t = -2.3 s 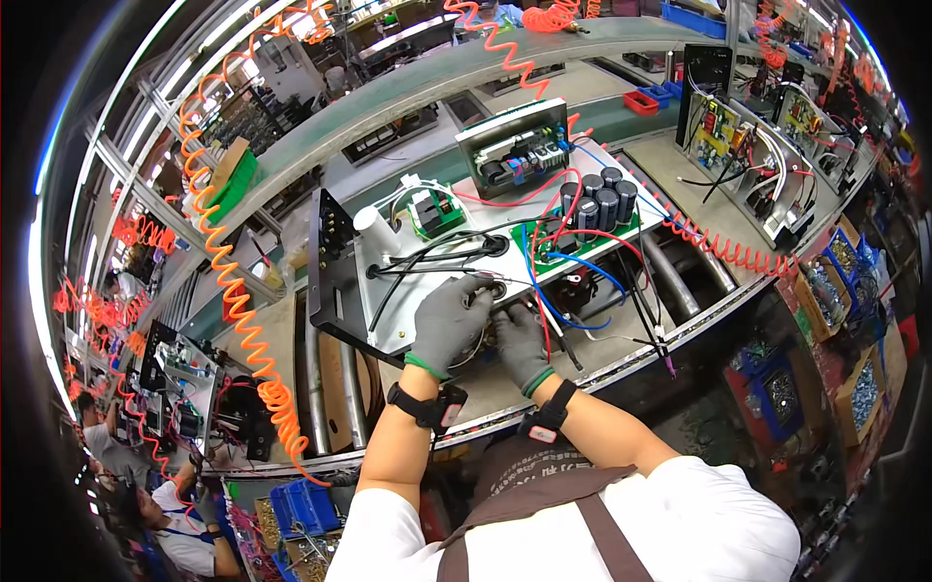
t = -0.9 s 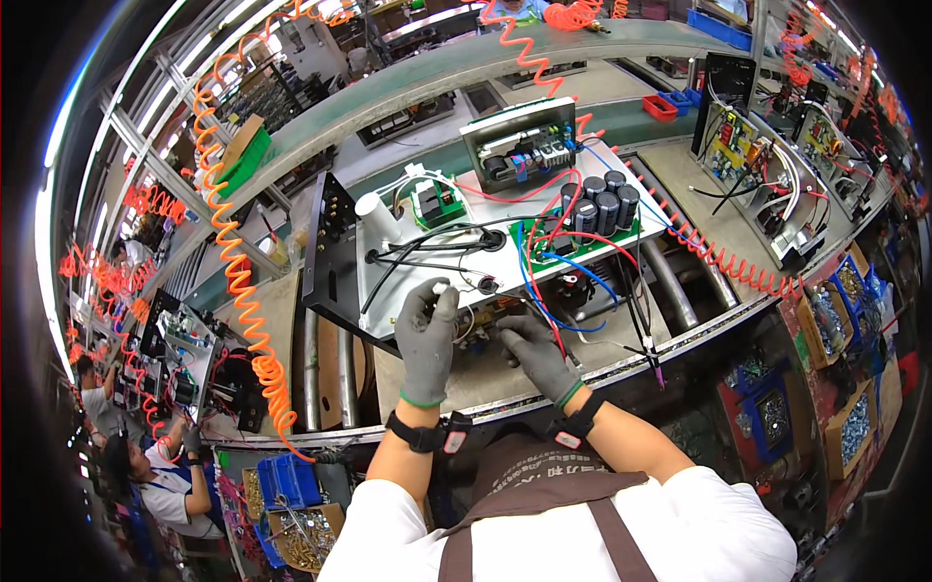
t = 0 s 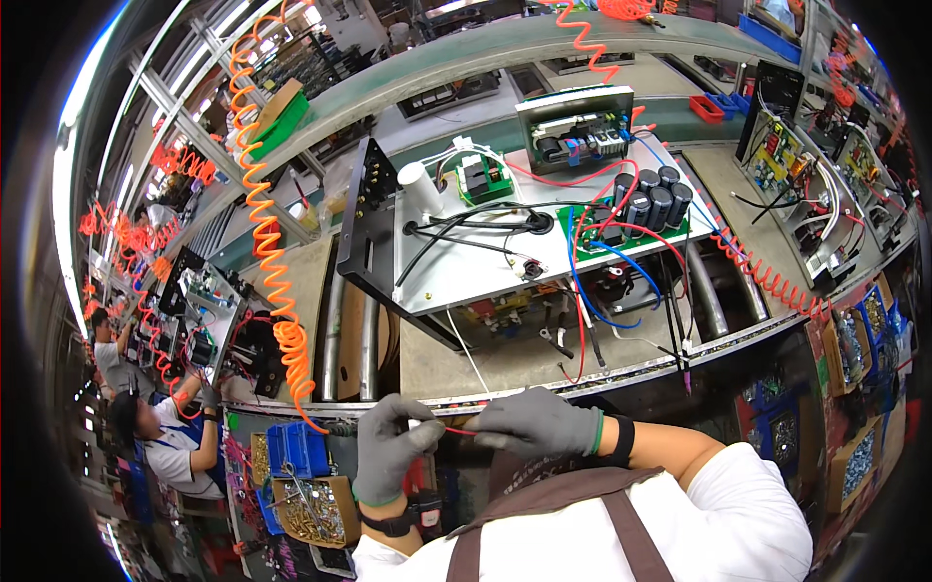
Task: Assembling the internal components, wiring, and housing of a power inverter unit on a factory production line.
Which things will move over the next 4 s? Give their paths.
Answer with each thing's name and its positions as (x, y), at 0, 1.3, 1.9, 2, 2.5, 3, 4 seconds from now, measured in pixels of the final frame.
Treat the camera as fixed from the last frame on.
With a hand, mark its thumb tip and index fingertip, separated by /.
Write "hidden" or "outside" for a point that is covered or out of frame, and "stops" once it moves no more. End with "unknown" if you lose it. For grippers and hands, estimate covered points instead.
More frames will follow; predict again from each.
red-and-black wire with white connector: (454, 431) (526, 274) (523, 277) (522, 276) (506, 268) (463, 227) (462, 287)
left hand: (433, 426)/(430, 416) (529, 284)/(528, 279) (531, 296)/(533, 290) (525, 295)/(528, 289) (526, 278)/(504, 263) (452, 221)/(451, 210) (574, 319)/(590, 321)
right hand: (487, 446)/(471, 429) (540, 319)/(537, 310) (537, 318)/(534, 306) (538, 317)/(535, 307) (533, 307)/(531, 297) (502, 326)/(500, 319) (664, 307)/(649, 313)

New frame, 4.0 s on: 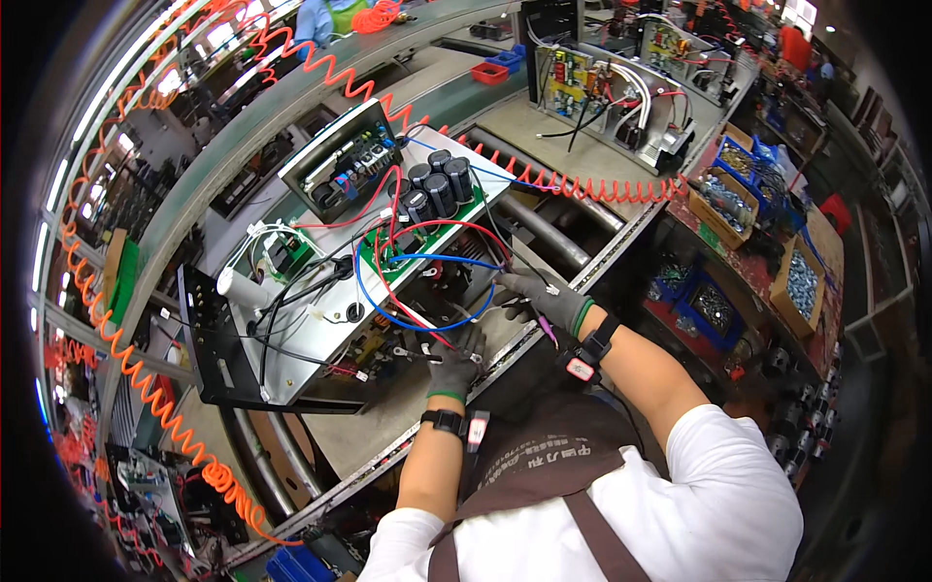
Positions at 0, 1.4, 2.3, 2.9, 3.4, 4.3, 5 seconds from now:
thin red-handled brush: hidden hidden (718, 159) (557, 318) (543, 325) (523, 334) (804, 213)
left hand: (440, 329)/(456, 322) (419, 312)/(410, 312) (468, 294)/(446, 287) (450, 335)/(416, 336) (466, 307)/(420, 308) (460, 324)/(420, 314) (421, 367)/(408, 368)
right hand: (505, 276)/(498, 288) (775, 183)/(777, 182) (711, 140)/(699, 154) (560, 314)/(539, 314) (467, 336)/(458, 324) (486, 346)/(479, 341) (796, 209)/(801, 193)

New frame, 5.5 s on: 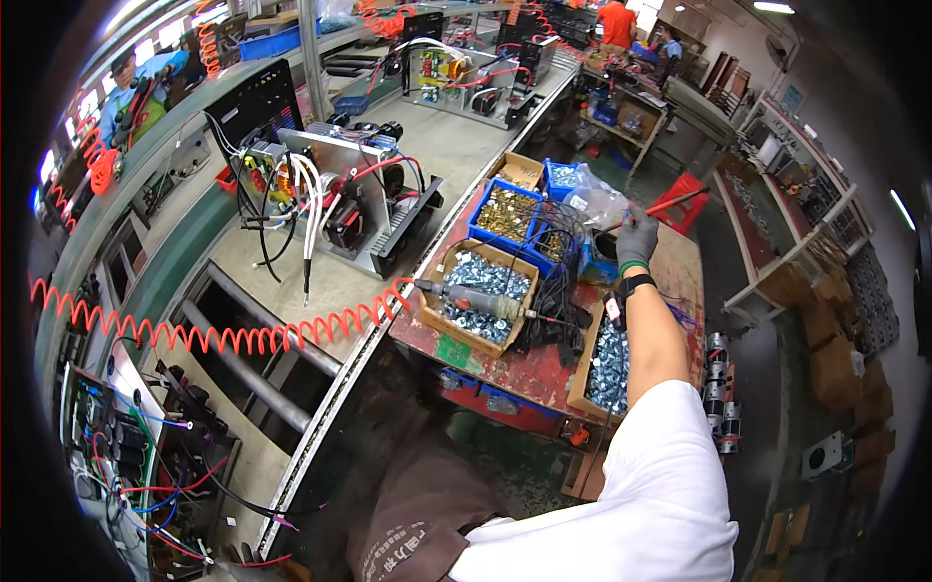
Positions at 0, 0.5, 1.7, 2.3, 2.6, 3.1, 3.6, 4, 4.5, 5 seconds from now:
pneumatic screwdriver: (478, 300) (478, 300) (478, 300) (478, 300) (478, 300) (478, 300) (478, 300) (478, 300) (474, 280) (390, 353)
left hand: (218, 555)/(224, 547) (248, 550)/(242, 548) (259, 542)/(240, 510) (228, 501)/(227, 497) (235, 500)/(232, 492) (233, 510)/(238, 511) (251, 504)/(257, 505) (249, 514)/(250, 508) (254, 521)/(252, 518) (246, 504)/(248, 503)
right hand: (627, 219)/(631, 206) (605, 215)/(605, 207) (233, 500)/(227, 492) (236, 497)/(228, 489) (237, 475)/(227, 472) (236, 469)/(222, 475) (260, 461)/(251, 457) (247, 473)/(243, 466) (472, 284)/(475, 262) (459, 293)/(464, 265)

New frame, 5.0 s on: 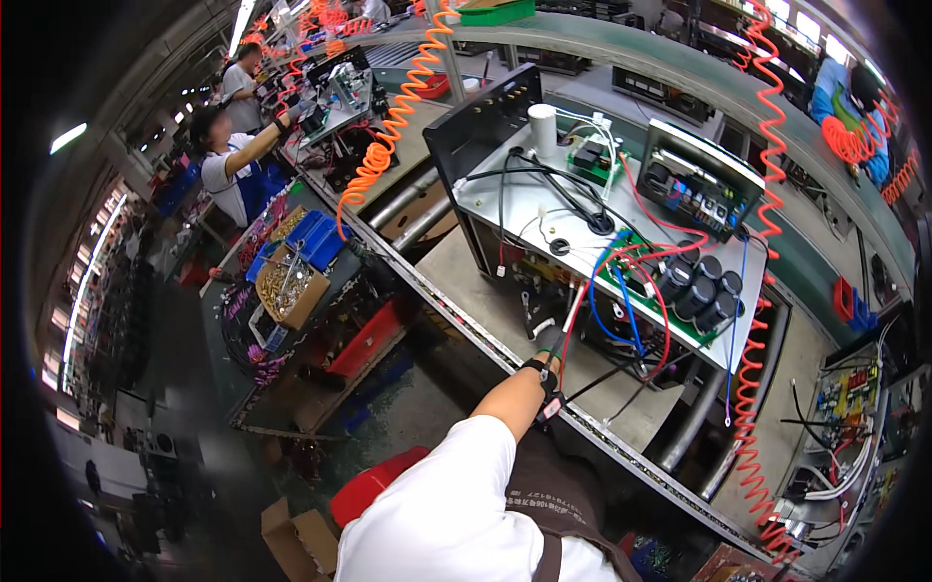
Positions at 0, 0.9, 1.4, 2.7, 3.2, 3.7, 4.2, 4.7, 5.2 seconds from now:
pneumatic screwdriver: (704, 542) (623, 409) (595, 408) (465, 488) (445, 434) (457, 414) (487, 434) (487, 428) (484, 422)
red plastic stool: (379, 489) (374, 502) (397, 509) hidden hidden hidden hidden hidden hidden
left hand: (569, 346)/(568, 344) (442, 473)/(440, 476) (420, 473)/(430, 481) (339, 179)/(338, 174) unknown
right hand: outside (652, 399)/(649, 410) (620, 421)/(624, 390) (448, 488)/(471, 488) (436, 441)/(452, 443) (444, 417)/(466, 408) (470, 435)/(496, 428) (470, 430)/(497, 422) (471, 425)/(493, 421)

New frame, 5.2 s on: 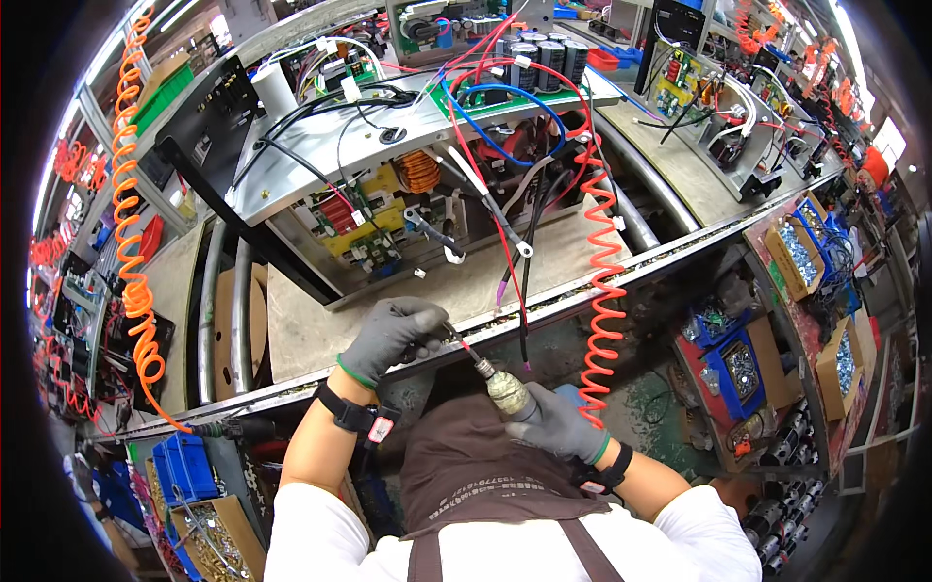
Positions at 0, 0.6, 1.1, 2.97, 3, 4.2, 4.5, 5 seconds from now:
pneumatic screwdriver: (518, 406) (527, 403) (528, 402) (506, 371) (505, 371) (484, 340) (482, 345) (470, 357)
left hand: (445, 319)/(447, 323) (445, 290)/(449, 306) (451, 289)/(461, 303) (436, 279)/(446, 262) (436, 279)/(446, 261) (443, 285)/(445, 272) (446, 296)/(447, 284) (472, 274)/(460, 275)
right hand: (511, 429)/(516, 401) (521, 427)/(528, 395) (518, 427)/(529, 397) (493, 389)/(503, 378) (492, 389)/(502, 378) (474, 337)/(471, 342) (475, 327)/(467, 344) (462, 323)/(454, 344)

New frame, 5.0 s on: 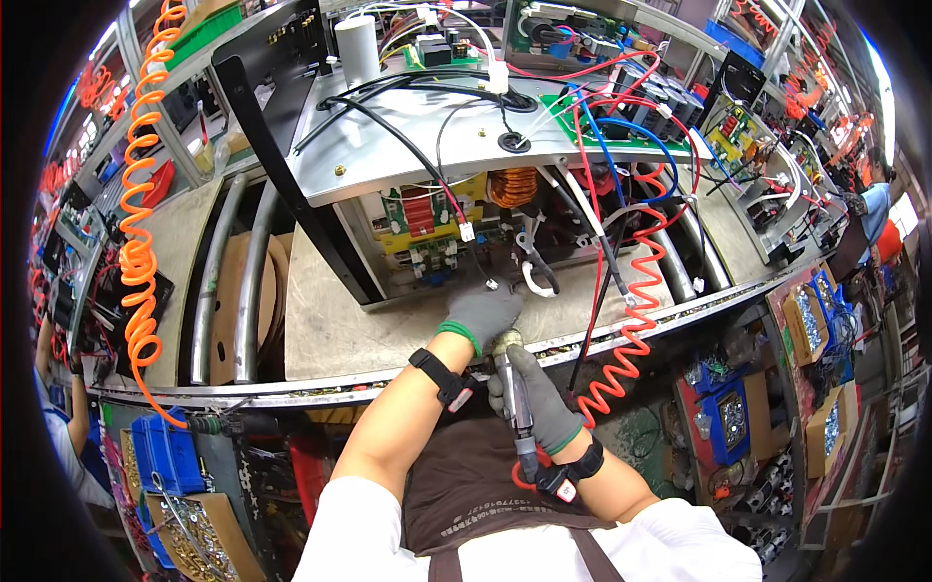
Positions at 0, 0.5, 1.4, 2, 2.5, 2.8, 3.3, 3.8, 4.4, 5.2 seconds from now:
left hand: (523, 297)/(505, 293) (531, 300)/(511, 297) (522, 302)/(517, 298) (532, 297)/(513, 301) (536, 295)/(518, 305) (535, 287)/(519, 303) (537, 293)/(521, 304) (532, 294)/(525, 299) (525, 297)/(517, 296) (541, 290)/(516, 310)
right hand: (512, 348)/(498, 367) (506, 348)/(489, 369) (497, 347)/(492, 371) stops

